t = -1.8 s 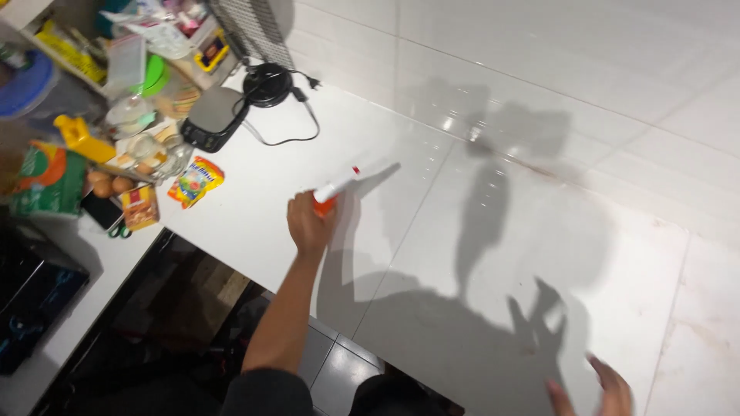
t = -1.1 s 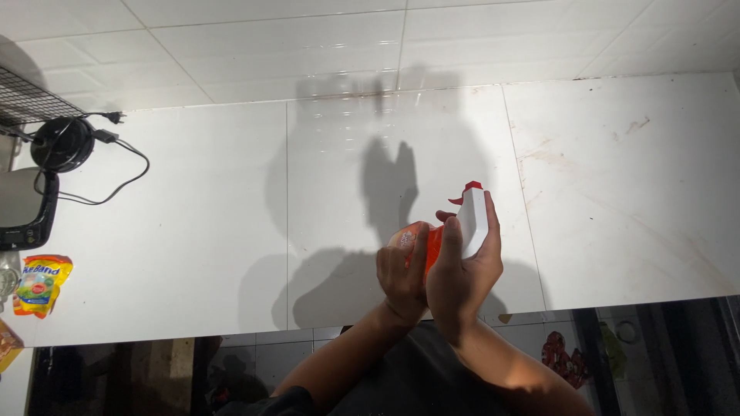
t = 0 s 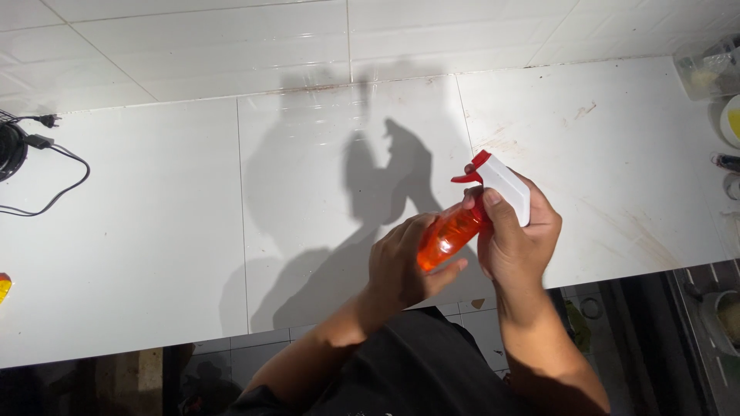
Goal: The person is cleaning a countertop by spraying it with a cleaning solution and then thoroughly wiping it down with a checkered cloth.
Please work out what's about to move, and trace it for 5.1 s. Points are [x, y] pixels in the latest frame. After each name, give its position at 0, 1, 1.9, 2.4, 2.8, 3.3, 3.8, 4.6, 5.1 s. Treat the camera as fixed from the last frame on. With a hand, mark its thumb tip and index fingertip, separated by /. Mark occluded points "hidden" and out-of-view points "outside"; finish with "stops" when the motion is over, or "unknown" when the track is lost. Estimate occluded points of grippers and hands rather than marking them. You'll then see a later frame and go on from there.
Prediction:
orange spray bottle with white and red trigger head: [462, 222] [466, 271] [459, 239] [482, 276] [485, 286] [485, 278] [480, 270] [476, 270] [463, 269]
left hand: [456, 260]/[437, 219] [446, 335]/[468, 272] [454, 268]/[425, 224] [478, 328]/[464, 257] [477, 341]/[472, 272] [484, 313]/[464, 258] [474, 301]/[451, 249] [473, 306]/[453, 250] [467, 291]/[440, 253]
right hand: [483, 195]/[487, 174] [490, 302]/[467, 236] [497, 192]/[513, 184] [476, 291]/[484, 191] [486, 260]/[489, 259] [485, 253]/[483, 266] [537, 286]/[495, 244] [531, 240]/[501, 241] [497, 244]/[470, 247]

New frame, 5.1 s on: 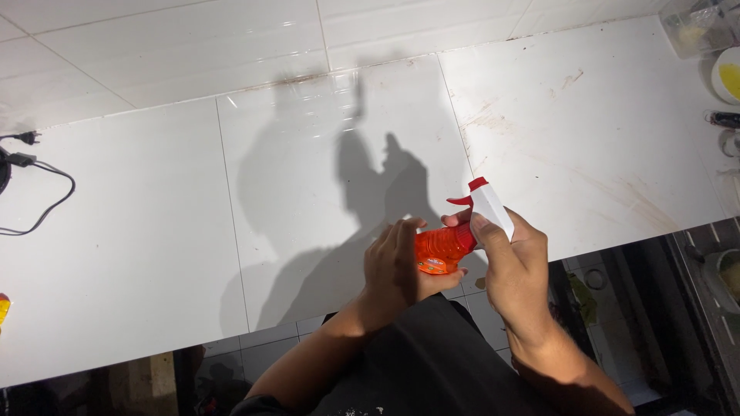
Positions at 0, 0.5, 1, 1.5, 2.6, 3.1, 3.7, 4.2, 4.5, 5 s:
orange spray bottle with white and red trigger head: [449, 245] [430, 278] [444, 269] [432, 267] [420, 232] [421, 241] [425, 193] [428, 201] [446, 255] [475, 293]
left hand: [458, 268]/[426, 231] [437, 317]/[452, 271] [464, 310]/[465, 247] [449, 311]/[437, 264] [441, 267]/[417, 234] [434, 282]/[439, 251] [458, 222]/[420, 198] [461, 225]/[412, 207] [466, 307]/[466, 261] [407, 290]/[383, 246]
right hand: [478, 215]/[452, 220] [436, 266]/[411, 231] [424, 237]/[435, 248] [476, 288]/[488, 228] [448, 186]/[453, 155] [411, 183]/[429, 166] [414, 127]/[477, 151] [424, 143]/[486, 164] [490, 297]/[449, 175] [457, 260]/[453, 254]

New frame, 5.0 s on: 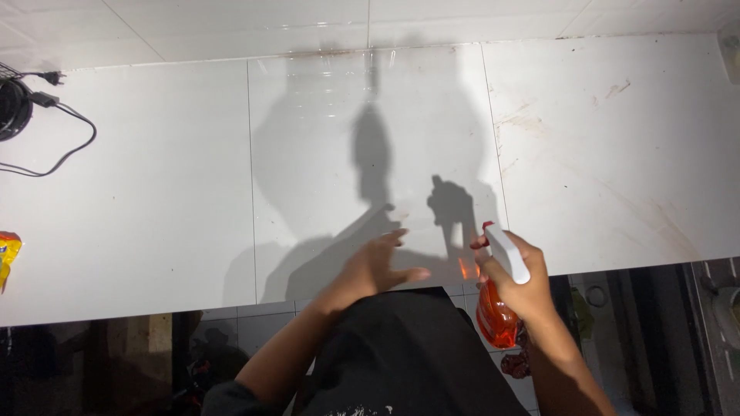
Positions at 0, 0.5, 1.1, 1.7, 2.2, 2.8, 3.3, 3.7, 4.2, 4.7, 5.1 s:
orange spray bottle with white and red trigger head: [497, 295] [484, 304] [514, 312] [585, 343] [560, 322] [557, 310] [545, 316] [520, 315] [512, 310] [526, 324] [589, 270]
left hand: [430, 283]/[407, 236] [296, 252]/[277, 235] [437, 270]/[437, 247] [574, 325]/[539, 318] [541, 306]/[545, 331] [548, 320]/[525, 321] [522, 341]/[542, 293] [273, 208]/[274, 191] [211, 221]/[212, 211] [197, 218]/[200, 210] [236, 206]/[237, 199]
right hand: [483, 259]/[479, 253] [465, 273]/[465, 264] [554, 317]/[538, 298] [558, 367]/[552, 348] [525, 343]/[527, 333] [537, 305]/[518, 296] [522, 328]/[519, 294] [508, 285]/[511, 293] [494, 288]/[508, 288] [510, 292]/[520, 292] [578, 232]/[590, 217]

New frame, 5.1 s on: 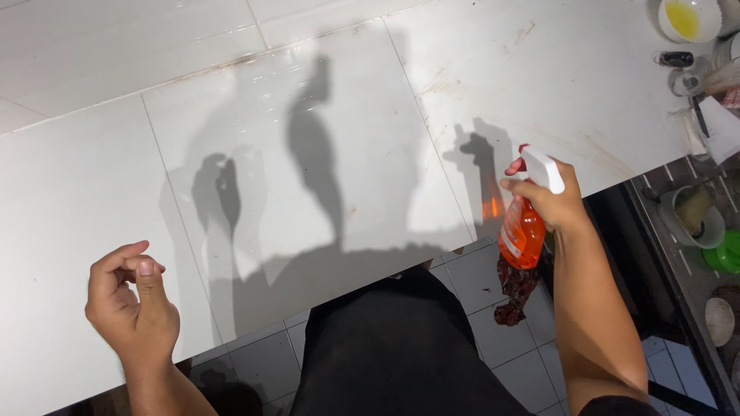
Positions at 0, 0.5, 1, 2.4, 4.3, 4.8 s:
orange spray bottle with white and red trigger head: [526, 217] [632, 211] [677, 235] [246, 340] outside outside
left hand: [141, 258]/[143, 250] [305, 233]/[299, 227] [393, 202]/[386, 198] outside unknown
right hand: [508, 184]/[516, 166] [589, 195]/[591, 184] [647, 210]/[652, 205] [206, 346]/[190, 326] outside outside/[18, 372]

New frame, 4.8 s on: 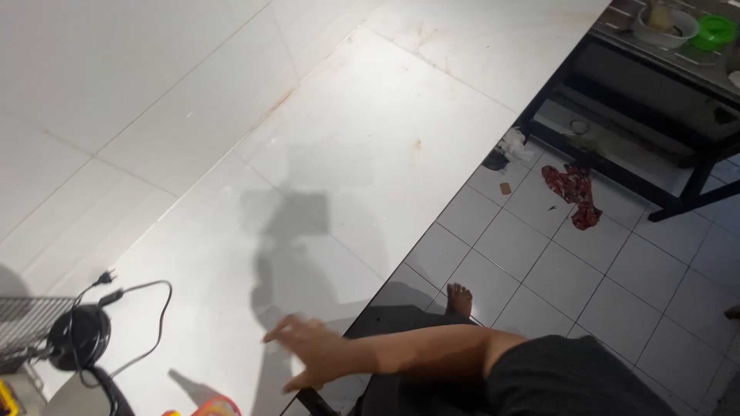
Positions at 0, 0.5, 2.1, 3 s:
right hand: [288, 392]/[267, 340] [722, 143]/[734, 138] outside [525, 28]/[523, 10]

